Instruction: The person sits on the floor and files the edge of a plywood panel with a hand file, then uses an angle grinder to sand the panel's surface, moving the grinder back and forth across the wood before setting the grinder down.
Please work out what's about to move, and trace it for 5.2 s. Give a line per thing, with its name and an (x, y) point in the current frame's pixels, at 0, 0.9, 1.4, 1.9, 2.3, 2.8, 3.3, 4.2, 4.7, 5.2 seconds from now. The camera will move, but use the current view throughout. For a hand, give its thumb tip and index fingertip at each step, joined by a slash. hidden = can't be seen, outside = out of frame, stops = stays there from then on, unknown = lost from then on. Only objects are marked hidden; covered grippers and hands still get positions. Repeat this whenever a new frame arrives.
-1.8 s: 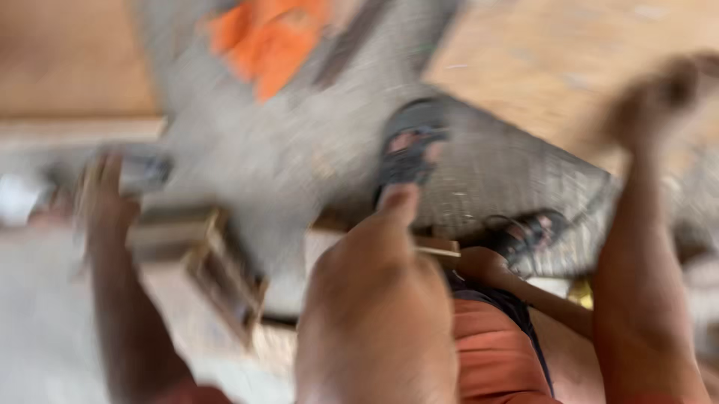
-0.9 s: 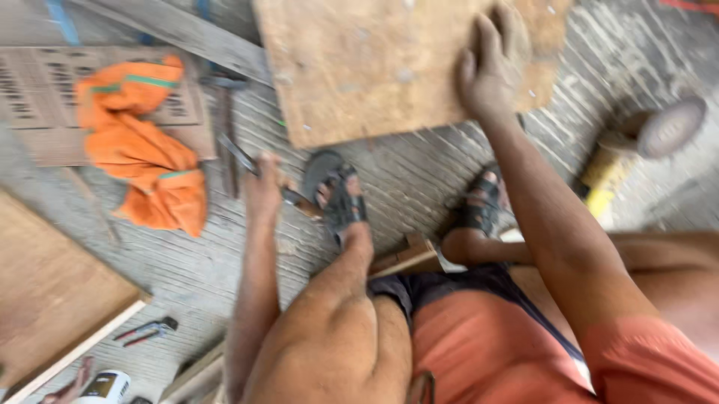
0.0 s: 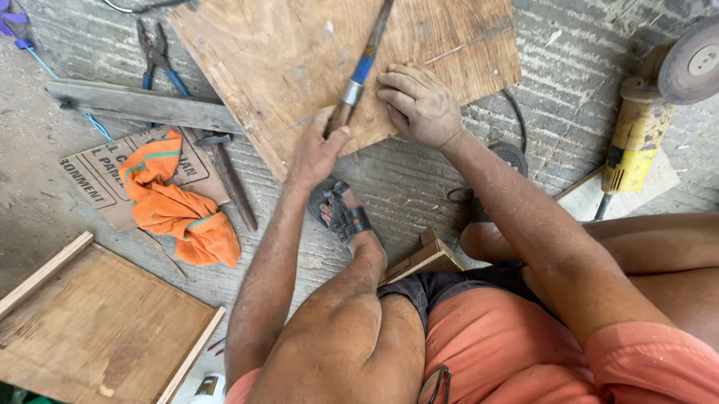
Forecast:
chisel with blue neck and wooden handle: (362, 70) (319, 105) (347, 75) (375, 31) (383, 23) outside (426, 17) (373, 49) stops
left hand: (348, 131)/(341, 109) (309, 128)/(302, 99) (334, 102)/(326, 72) (360, 64)/(350, 43) (371, 61)/(361, 30) (398, 40)/(387, 11) (400, 56)/(393, 41) (353, 86)/(341, 51) stops
right hand: (389, 103)/(384, 95) (387, 104)/(382, 96) (386, 105)/(381, 95) (387, 102)/(382, 95) (387, 105)/(382, 98) (385, 105)/(382, 98) (385, 108)/(381, 98) outside outside outside

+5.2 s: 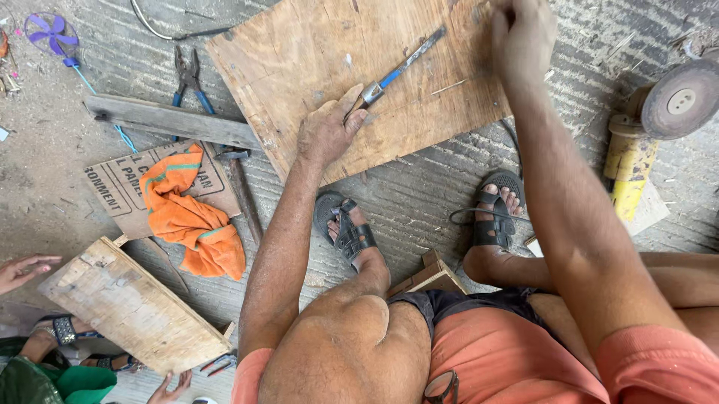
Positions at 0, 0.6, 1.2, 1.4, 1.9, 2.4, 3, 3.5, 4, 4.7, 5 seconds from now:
chisel with blue neck and wooden handle: (390, 77) (408, 68) (400, 61) (396, 21) (284, 181) (293, 167) (294, 129) (289, 177) (300, 172) (283, 165) (274, 176)
left hand: (371, 109)/(362, 75) (382, 111)/(371, 87) (393, 88)/(380, 61) (393, 63)/(389, 58) (298, 209)/(278, 196) (301, 200)/(280, 183) (278, 162)/(268, 143) (279, 211)/(270, 195) (277, 207)/(272, 191) (267, 192)/(256, 188) (260, 203)/(252, 197)
right hand: (500, 5)/(502, 5) (485, 70)/(508, 57) (483, 63)/(517, 44) (484, 62)/(510, 46) (499, 62)/(524, 46) (502, 53)/(521, 33) (493, 47)/(477, 47) (502, 49)/(503, 42) (496, 51)/(510, 33) (503, 58)/(480, 50) (505, 53)/(492, 51)

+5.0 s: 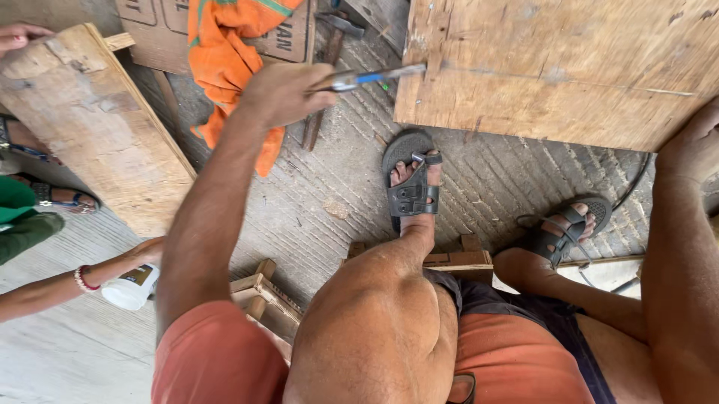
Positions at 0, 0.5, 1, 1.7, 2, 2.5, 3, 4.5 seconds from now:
chisel with blue neck and wooden handle: (370, 77) (343, 100) (404, 103) (415, 120) (457, 97) (471, 51) (463, 13) outside
left hand: (338, 102)/(328, 89) (319, 123)/(304, 107) (371, 129)/(357, 116) (420, 163)/(419, 163) (470, 133)/(484, 135) (478, 137)/(472, 117) (473, 131)/(470, 121) (474, 125)/(472, 119)
right hand: outside/(697, 67) outside/(706, 63) outside/(691, 49) (674, 91)/outside (459, 164)/(478, 121) (507, 101)/(530, 75) (498, 81)/(520, 61) (518, 69)/(542, 50)

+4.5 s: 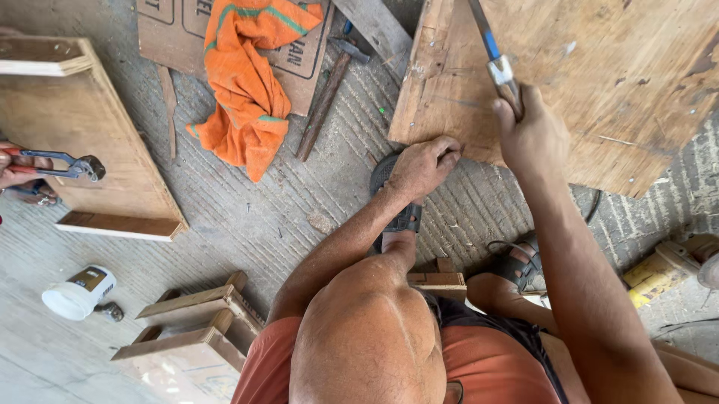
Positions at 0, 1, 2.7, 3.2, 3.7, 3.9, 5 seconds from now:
chisel with blue neck and wooden handle: (492, 47) (482, 13) hidden (496, 106) (489, 119) (491, 118) (442, 94)
left hand: (457, 155)/(455, 150) (457, 154)/(455, 147) (471, 136)/(469, 129) (454, 179)/(451, 162) (458, 185)/(455, 169) (455, 170)/(451, 157) (446, 152)/(443, 149)
right hand: (499, 110)/(519, 97) (489, 79)/(505, 66) unknown

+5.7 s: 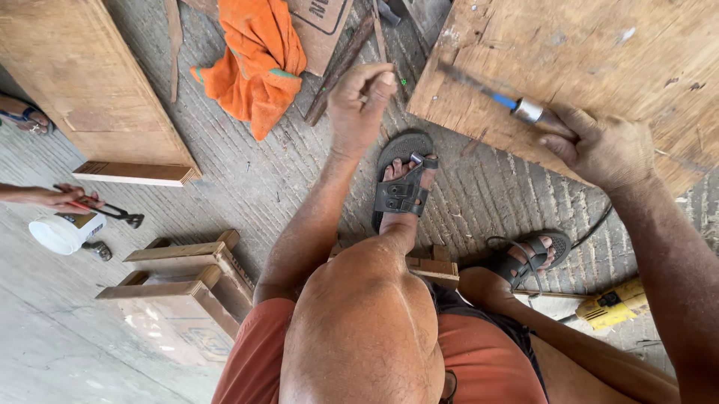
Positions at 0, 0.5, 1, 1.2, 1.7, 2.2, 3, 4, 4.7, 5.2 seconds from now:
chisel with blue neck and wooden handle: (504, 102) (527, 107) (556, 84) (558, 79) (560, 80) (559, 77) (566, 74) (567, 69) (549, 63) (554, 77)
hammer with dark wooden handle: (343, 62) (343, 62) (343, 62) (343, 62) (343, 62) (343, 62) (343, 62) (354, 69) (402, 146) (388, 126)
left hand: (393, 76)/(393, 69) (433, 57)/(430, 39) (441, 49)/(434, 43) (441, 48)/(435, 49) (427, 66)/(429, 60) (452, 71)/(435, 54) (468, 63)/(456, 62) (349, 115)/(334, 96) (384, 186)/(379, 169) (371, 179)/(363, 161)
right hand: (539, 144)/(556, 107) (546, 149)/(570, 118) (562, 134)/(586, 117) (564, 133)/(586, 117) (565, 133)/(586, 117) (569, 132)/(587, 117) (571, 130)/(590, 115) (570, 128)/(586, 112) (541, 118)/(583, 83) (543, 122)/(580, 92)

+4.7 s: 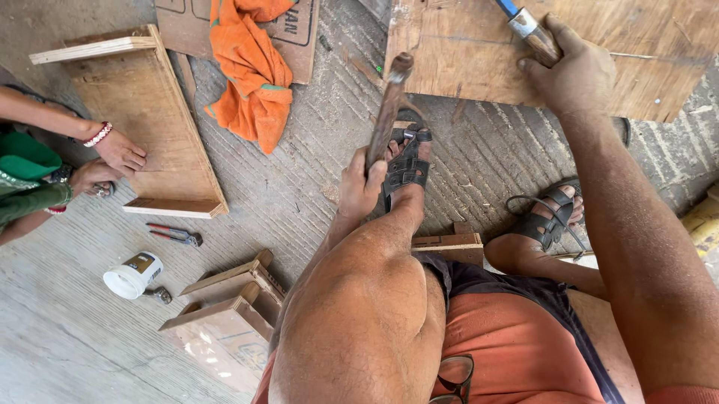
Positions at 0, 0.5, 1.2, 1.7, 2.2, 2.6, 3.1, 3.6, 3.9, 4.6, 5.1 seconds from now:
chisel with blue neck and wooden handle: (513, 12) (521, 22) (474, 14) (481, 26) (471, 19) (471, 21) (462, 12) (453, 9) (451, 7) (332, 138) (292, 147)
hammer with dark wooden handle: (385, 118) (368, 103) (377, 119) (381, 123) (378, 121) (382, 127) (383, 124) (362, 128) (316, 138) (315, 131) (315, 131)
yellow angle grinder: (703, 224) (703, 224) (703, 224) (703, 224) (703, 224) (703, 224) (703, 224) (703, 224) (703, 224) (703, 224) outside
left hand: (383, 166)/(378, 154) (369, 162)/(361, 149) (376, 154)/(365, 153) (373, 160)/(364, 161) (369, 157)/(358, 150) (371, 161)/(360, 157) (368, 159)/(362, 155) (357, 164)/(346, 162) (331, 156)/(338, 163) (349, 133)/(336, 123) (325, 138)/(309, 130)
right hand: (523, 66)/(553, 20) (525, 67)/(551, 28) (492, 62)/(516, 35) (492, 61)/(508, 31) (493, 57)/(509, 27) (489, 62)/(504, 33) (492, 59)/(505, 28) (486, 53)/(499, 25) (475, 56)/(499, 23) (411, 166)/(411, 150) (693, 207)/outside

